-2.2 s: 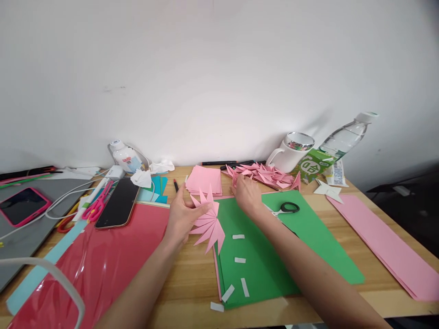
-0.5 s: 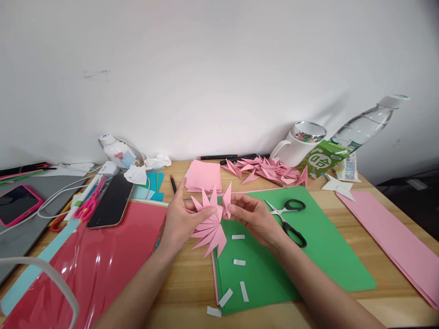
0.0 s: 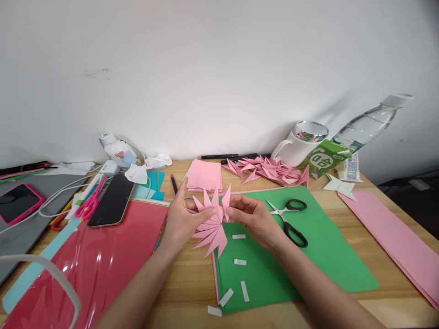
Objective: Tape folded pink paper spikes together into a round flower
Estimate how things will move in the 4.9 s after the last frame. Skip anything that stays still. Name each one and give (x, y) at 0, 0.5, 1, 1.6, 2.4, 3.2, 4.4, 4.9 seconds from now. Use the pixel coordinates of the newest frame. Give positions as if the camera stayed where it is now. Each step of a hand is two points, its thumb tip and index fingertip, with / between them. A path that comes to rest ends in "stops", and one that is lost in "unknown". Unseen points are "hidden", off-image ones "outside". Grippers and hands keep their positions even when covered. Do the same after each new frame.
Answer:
right hand: (228, 211)/(225, 204) (226, 213)/(225, 206) (225, 212)/(224, 206) (226, 212)/(225, 206) (226, 213)/(228, 213) (233, 209)/(231, 207) (226, 215)/(225, 215) (227, 215)/(221, 211)

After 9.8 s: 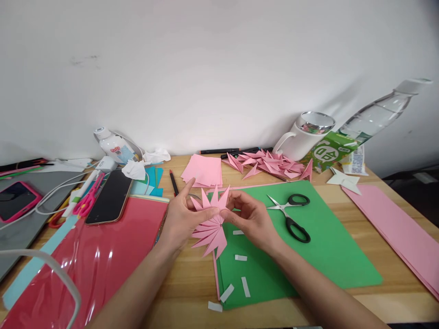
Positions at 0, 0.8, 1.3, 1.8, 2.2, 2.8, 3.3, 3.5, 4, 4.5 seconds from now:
pink paper spike flower: (211, 221) (210, 224) (209, 224) (209, 222) (209, 221) (225, 235) (222, 225) (216, 213) (213, 237) (219, 263)
folded pink paper spike: (224, 201) (222, 205) (222, 204) (221, 202) (222, 203) (255, 250) (249, 228) (237, 208) (228, 209) (239, 235)
white tape strip: hidden hidden hidden hidden hidden hidden (189, 179) (189, 160) (202, 171) (238, 191)
right hand: (222, 213)/(223, 204) (221, 217)/(222, 198) (220, 217)/(225, 197) (217, 221)/(224, 212) (216, 229)/(224, 216) (245, 227)/(232, 224) (237, 220)/(232, 219) (227, 219)/(229, 210) (236, 217)/(234, 211) (243, 189)/(243, 194)

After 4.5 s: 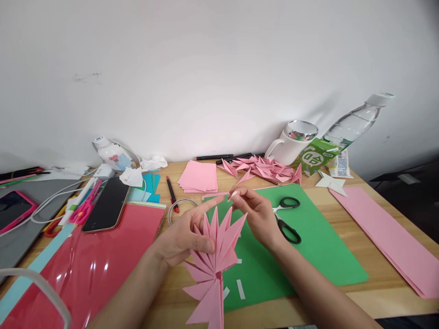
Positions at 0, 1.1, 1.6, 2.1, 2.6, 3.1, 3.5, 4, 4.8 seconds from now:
pink paper spike flower: (213, 265) (213, 235) (214, 236) (214, 236) (214, 236) (214, 237) (213, 233) (212, 227) (217, 229)
folded pink paper spike: (233, 238) (213, 210) (212, 208) (212, 208) (213, 207) (213, 208) (212, 205) (215, 210) hidden
white tape strip: (232, 196) (231, 200) (220, 213) (220, 215) (219, 214) (219, 214) (218, 210) (222, 212) hidden
left hand: (216, 246)/(222, 198) (221, 217)/(210, 224) (219, 217)/(209, 226) (219, 218)/(209, 227) (219, 217)/(210, 227) (218, 217)/(209, 228) (218, 216)/(208, 227) (218, 222)/(211, 231) (210, 235)/(222, 232)
right hand: (236, 194)/(236, 198) (230, 202)/(231, 208) (222, 211)/(220, 217) (220, 212)/(221, 217) (219, 214)/(221, 215) (217, 214)/(217, 217) (217, 215)/(219, 214) (226, 217)/(230, 211) (238, 232)/(224, 224)

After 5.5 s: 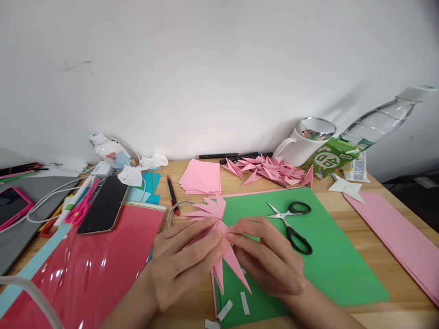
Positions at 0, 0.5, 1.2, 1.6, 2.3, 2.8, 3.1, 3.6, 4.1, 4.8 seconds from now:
pink paper spike flower: (218, 239) (219, 240) (213, 240) (212, 247) (211, 245) (211, 246) (210, 245) (209, 248) (209, 251) (206, 253)
folded pink paper spike: hidden hidden (214, 211) (213, 212) (215, 216) (215, 217) (214, 215) (212, 216) (214, 219) (213, 221)
white tape strip: hidden (230, 236) (222, 223) (219, 227) (220, 230) (220, 230) (219, 230) hidden hidden hidden
left hand: (209, 248)/(225, 247) (212, 242)/(225, 242) (218, 223)/(209, 234) (216, 222)/(206, 234) (218, 222)/(201, 236) (217, 223)/(202, 235) (216, 222)/(204, 234) (217, 220)/(201, 233) (220, 224)/(194, 234) (223, 228)/(191, 234)
right hand: (238, 245)/(228, 239) (240, 234)/(231, 232) (223, 225)/(225, 234) (224, 227)/(221, 227) (221, 229)/(222, 229) (218, 232)/(221, 227) (222, 228)/(218, 227) (222, 227)/(218, 232) (222, 230)/(218, 232) (222, 236)/(214, 237)

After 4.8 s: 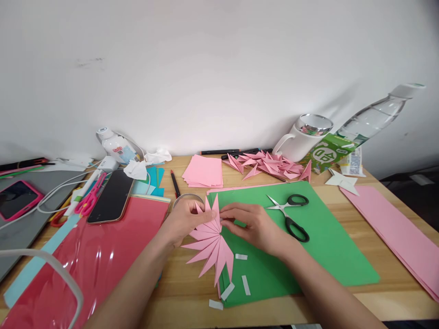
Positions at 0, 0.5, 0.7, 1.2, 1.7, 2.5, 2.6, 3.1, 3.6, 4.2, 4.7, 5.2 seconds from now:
pink paper spike flower: (210, 238) (210, 237) (209, 237) (211, 236) (211, 223) (212, 230) (211, 230) (213, 230) (218, 237) (215, 232) stops
folded pink paper spike: (216, 209) (216, 210) (216, 210) (219, 210) (209, 199) (214, 204) (214, 204) (213, 203) (219, 207) stops
white tape strip: hidden hidden hidden (224, 217) (232, 204) (223, 202) (223, 202) (223, 202) (223, 202) (223, 202) hidden hidden
folded pink paper spike: hidden hidden hidden hidden hidden (249, 174) (250, 174) (242, 182) (230, 196) (228, 196) (220, 201) (226, 198)
left hand: (226, 214)/(196, 221) (225, 215)/(194, 220) (225, 216)/(195, 220) (223, 218)/(197, 224) (215, 203)/(204, 211) (217, 208)/(208, 214) (217, 208)/(208, 214) (218, 208)/(208, 216) (221, 211)/(211, 222) stops
right hand: (224, 223)/(217, 224) (224, 221)/(219, 224) (226, 221)/(223, 226) (229, 214)/(231, 220) (238, 201)/(238, 201) (256, 183)/(248, 174) (259, 181)/(249, 171) (240, 181)/(234, 184) (231, 196)/(231, 205) (232, 198)/(226, 194) (226, 212)/(220, 203) (228, 203)/(223, 204)

